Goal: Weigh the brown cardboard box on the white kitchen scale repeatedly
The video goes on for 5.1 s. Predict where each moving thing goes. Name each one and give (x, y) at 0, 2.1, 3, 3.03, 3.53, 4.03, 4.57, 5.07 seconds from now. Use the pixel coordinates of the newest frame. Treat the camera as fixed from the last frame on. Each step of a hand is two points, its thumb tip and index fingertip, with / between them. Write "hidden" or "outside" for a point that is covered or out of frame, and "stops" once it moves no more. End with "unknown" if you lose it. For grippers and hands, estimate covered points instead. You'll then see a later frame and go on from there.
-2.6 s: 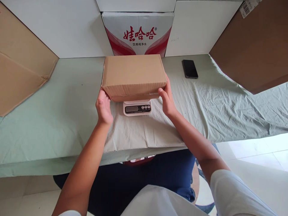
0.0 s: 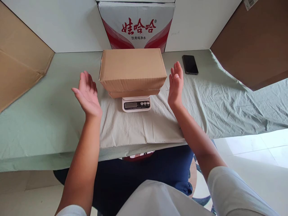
small brown cardboard box: (133, 72) (126, 50) (131, 59) stops
left hand: (59, 89)/(84, 71) (91, 52)/(105, 53) (104, 57)/(114, 63) (104, 57)/(114, 63) (77, 57)/(94, 56) (74, 57)/(92, 57) (90, 57)/(103, 57) (103, 59)/(114, 62)
right hand: (174, 75)/(174, 55) (150, 47)/(148, 44) (153, 54)/(153, 55) (153, 54)/(153, 54) (189, 47)/(182, 45) (190, 45)/(176, 44) (171, 48)/(164, 51) (155, 53)/(150, 54)

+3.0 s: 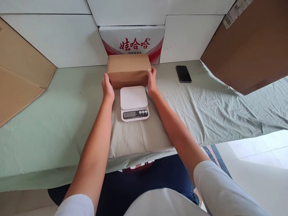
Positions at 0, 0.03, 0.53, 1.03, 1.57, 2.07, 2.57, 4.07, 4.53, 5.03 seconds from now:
small brown cardboard box: (129, 71) (129, 71) (129, 71) (129, 71) (129, 71) (129, 71) (129, 65) (132, 85) stops
left hand: (103, 71)/(113, 75) (104, 71)/(113, 75) (78, 72)/(94, 70) (76, 73)/(92, 70) (90, 72)/(102, 70) (103, 73)/(113, 74) (98, 70)/(110, 71) (101, 103)/(111, 95) (102, 104)/(111, 94) (101, 104)/(105, 89)
right hand: (149, 67)/(149, 67) (148, 67)/(149, 67) (181, 60)/(174, 57) (181, 58)/(169, 57) (164, 61)/(158, 63) (150, 66)/(146, 66) (150, 62)/(144, 59) (155, 92)/(152, 80) (154, 92)/(153, 78) (157, 91)/(155, 78)

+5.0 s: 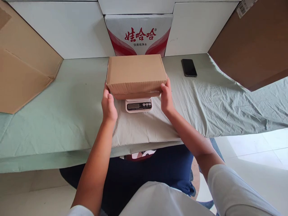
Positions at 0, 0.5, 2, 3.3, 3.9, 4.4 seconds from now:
small brown cardboard box: (137, 76) (137, 76) (137, 76) (137, 74) (132, 50) (132, 61)
left hand: (107, 94)/(111, 80) (93, 93)/(100, 80) (101, 93)/(111, 81) (105, 92)/(115, 79) (99, 60)/(111, 55) (108, 65)/(117, 63)
right hand: (162, 83)/(160, 70) (176, 77)/(172, 68) (167, 80)/(160, 72) (164, 80)/(157, 69) (157, 48)/(153, 40) (152, 60)/(150, 56)

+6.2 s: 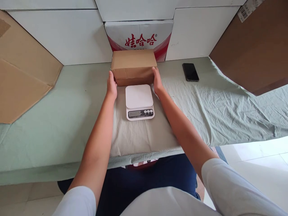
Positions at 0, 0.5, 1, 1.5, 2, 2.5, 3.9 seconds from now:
small brown cardboard box: (134, 67) (133, 62) (137, 82) stops
left hand: (107, 67)/(119, 69) (100, 81)/(114, 74) (103, 101)/(117, 90) (106, 101)/(119, 92) (107, 101)/(119, 92) (74, 97)/(91, 82) (107, 101)/(119, 92)
right hand: (152, 67)/(149, 62) (161, 74)/(158, 54) (163, 95)/(159, 79) (163, 93)/(158, 81) (162, 93)/(159, 79) (185, 83)/(182, 70) (166, 90)/(157, 82)

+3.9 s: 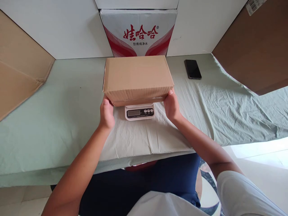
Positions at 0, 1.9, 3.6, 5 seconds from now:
small brown cardboard box: (138, 81) (133, 63) (133, 59) (135, 79)
left hand: (103, 100)/(117, 90) (80, 66)/(94, 62) (101, 64)/(115, 64) (85, 94)/(103, 82)
right hand: (169, 89)/(158, 80) (172, 57)/(163, 53) (155, 60)/(149, 53) (169, 87)/(165, 72)

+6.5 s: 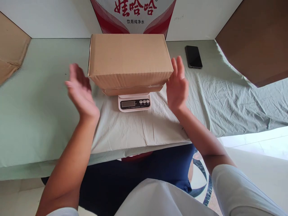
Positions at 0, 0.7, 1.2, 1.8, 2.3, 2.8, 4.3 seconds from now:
small brown cardboard box: (130, 65) (130, 65) (131, 65) (132, 61) (124, 37) (128, 45) (127, 24)
left hand: (65, 82)/(85, 67) (69, 82)/(91, 69) (76, 83)/(94, 69) (89, 81)/(106, 81) unknown
right hand: (180, 73)/(173, 53) (179, 74)/(170, 64) (175, 79)/(169, 60) (167, 79)/(162, 61) (150, 33)/(150, 25) (156, 43)/(156, 39) (151, 39)/(154, 17)

